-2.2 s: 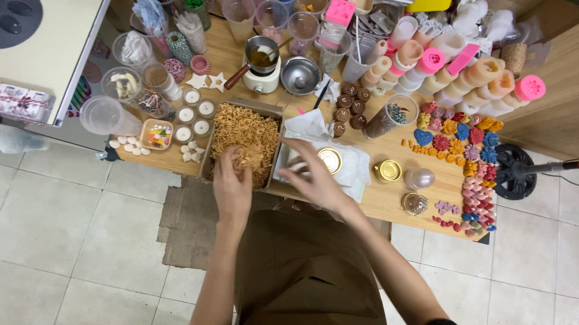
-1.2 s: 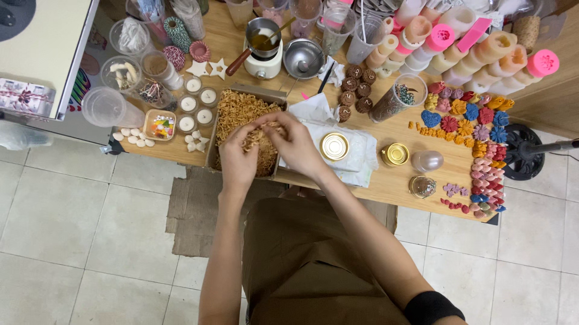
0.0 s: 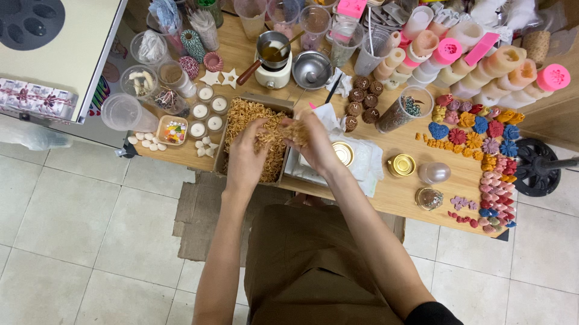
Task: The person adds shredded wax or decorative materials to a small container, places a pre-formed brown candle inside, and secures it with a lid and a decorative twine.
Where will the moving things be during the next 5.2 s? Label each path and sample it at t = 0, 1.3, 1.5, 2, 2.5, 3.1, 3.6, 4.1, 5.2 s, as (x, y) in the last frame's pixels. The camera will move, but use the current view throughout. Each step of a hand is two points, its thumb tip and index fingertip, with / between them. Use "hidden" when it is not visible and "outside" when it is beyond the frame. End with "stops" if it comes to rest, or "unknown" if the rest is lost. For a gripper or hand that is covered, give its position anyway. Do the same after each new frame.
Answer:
larger clump of tan shredded paper: (286, 133) (376, 67) (355, 87) (319, 128) hidden hidden hidden hidden hidden
left hand: (269, 142)/(265, 119) (234, 149)/(241, 136) (235, 144)/(233, 129) (252, 138)/(238, 117) (327, 133)/(344, 122) (373, 136)/(376, 114) (372, 128)/(400, 111) (345, 154)/(376, 142) (353, 163)/(387, 154)
right hand: (296, 115)/(291, 119) (360, 66)/(357, 64) (352, 76)/(342, 73) (343, 108)/(308, 106) (339, 142)/(341, 103) (384, 140)/(399, 106) (373, 155)/(383, 115) (340, 175)/(343, 138) (334, 182)/(336, 146)

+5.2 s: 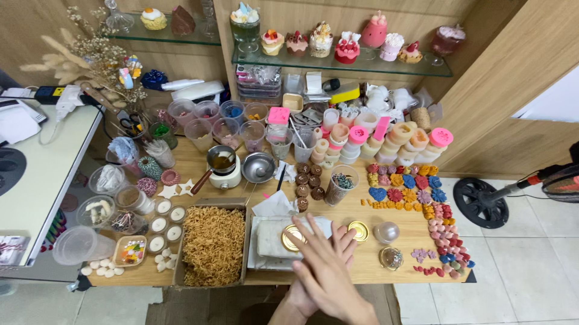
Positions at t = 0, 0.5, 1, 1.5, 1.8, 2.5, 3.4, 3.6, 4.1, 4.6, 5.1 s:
larger clump of tan shredded paper: hidden hidden hidden (306, 271) (304, 268) (299, 262) (296, 261) (305, 252) (316, 242) (308, 246) (308, 234)
left hand: (313, 243)/(341, 227) (311, 239)/(339, 225) (302, 239)/(330, 224) (293, 241)/(325, 232) (298, 245)/(344, 243) (282, 233)/(322, 230) (274, 225)/(304, 219) (277, 224)/(298, 219) (316, 244)/(317, 229) (307, 243)/(308, 233) (305, 240)/(305, 235)
right hand: (295, 265)/(289, 232) (274, 279)/(271, 234) (297, 290)/(284, 242) (293, 281)/(288, 232) (281, 283)/(275, 238) (311, 252)/(296, 219) (297, 274)/(300, 251) (308, 261)/(310, 239) (316, 252)/(324, 225) (318, 251)/(318, 238) (315, 246)/(319, 236)

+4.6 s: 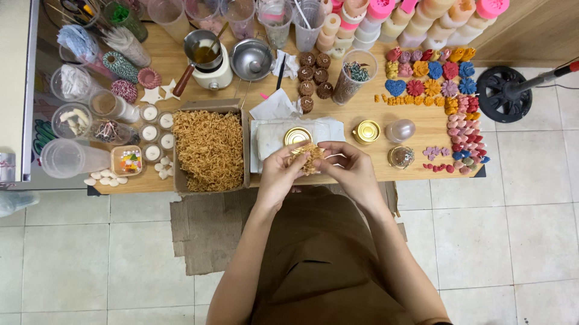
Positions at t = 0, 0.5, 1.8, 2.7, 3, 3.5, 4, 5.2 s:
larger clump of tan shredded paper: (308, 157) (309, 144) (300, 138) (304, 136) (302, 138) (302, 137) (298, 142) (300, 142)
left hand: (307, 154)/(308, 142) (304, 151)/(305, 144) (271, 150)/(266, 139) (301, 149)/(301, 142) (295, 146)/(299, 143) (298, 145)/(294, 125) (296, 148)/(296, 138) (300, 162)/(294, 141)
right hand: (319, 163)/(320, 148) (317, 157)/(322, 146) (307, 141)/(311, 139) (312, 141)/(313, 130) (310, 142)/(307, 132) (311, 144)/(313, 122) (299, 159)/(301, 134) (304, 159)/(308, 130)

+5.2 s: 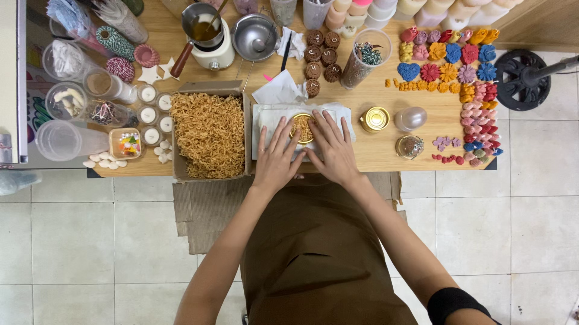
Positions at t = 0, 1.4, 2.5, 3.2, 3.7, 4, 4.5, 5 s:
smaller tuft of tan shredded paper: hidden hidden hidden (196, 137) (220, 140) (218, 130) (228, 117) (268, 85)
left hand: (303, 153)/(298, 131) (305, 159)/(296, 134) (207, 145)/(198, 133) (213, 142)/(194, 131) (219, 145)/(208, 128) (223, 147)/(224, 132) (195, 142)/(194, 134) (181, 149)/(165, 125)
right hand: (307, 150)/(312, 120) (313, 147)/(314, 121) (284, 148)/(281, 124) (212, 160)/(192, 128) (225, 153)/(211, 142) (219, 138)/(213, 125) (235, 121)/(227, 109) (280, 89)/(274, 72)

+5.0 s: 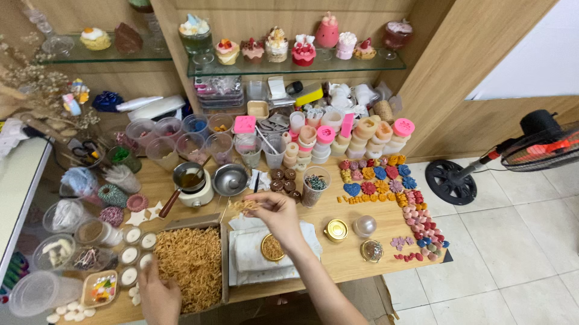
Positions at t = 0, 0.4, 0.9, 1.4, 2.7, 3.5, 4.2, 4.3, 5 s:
smaller tuft of tan shredded paper: (242, 207) (238, 247) (264, 244) hidden hidden (278, 245) (275, 245) (278, 244) (276, 240)
left hand: (165, 278)/(153, 256) (212, 230)/(241, 214) (253, 226)/(262, 212) (239, 237)/(273, 221) (249, 250)/(285, 229) (261, 242)/(270, 231) (273, 250)/(270, 242) (274, 251)/(272, 244) (268, 241)/(268, 234)
right hand: (252, 208)/(246, 198) (245, 245)/(238, 237) (255, 253)/(259, 233) (249, 243)/(238, 228) (232, 266)/(222, 247) (276, 255)/(276, 236) (280, 256)/(278, 244) (282, 252)/(279, 243) (288, 242)/(284, 239)

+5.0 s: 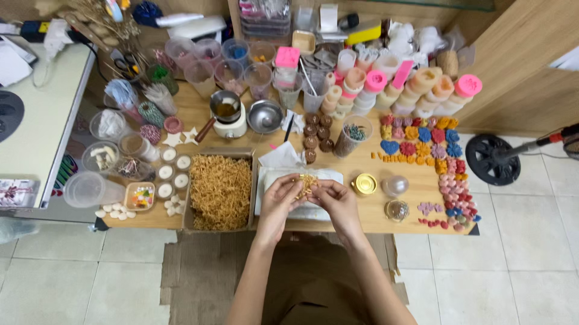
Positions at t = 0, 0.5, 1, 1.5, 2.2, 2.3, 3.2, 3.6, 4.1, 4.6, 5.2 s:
left hand: (299, 185)/(299, 178) (300, 182)/(302, 178) (301, 191)/(303, 184) (302, 193)/(301, 180) (300, 190)/(304, 187) (300, 190)/(305, 189) (310, 189)/(306, 178) (312, 190)/(306, 179) (309, 189)/(310, 185) (298, 185)/(297, 177) (295, 197)/(292, 188)

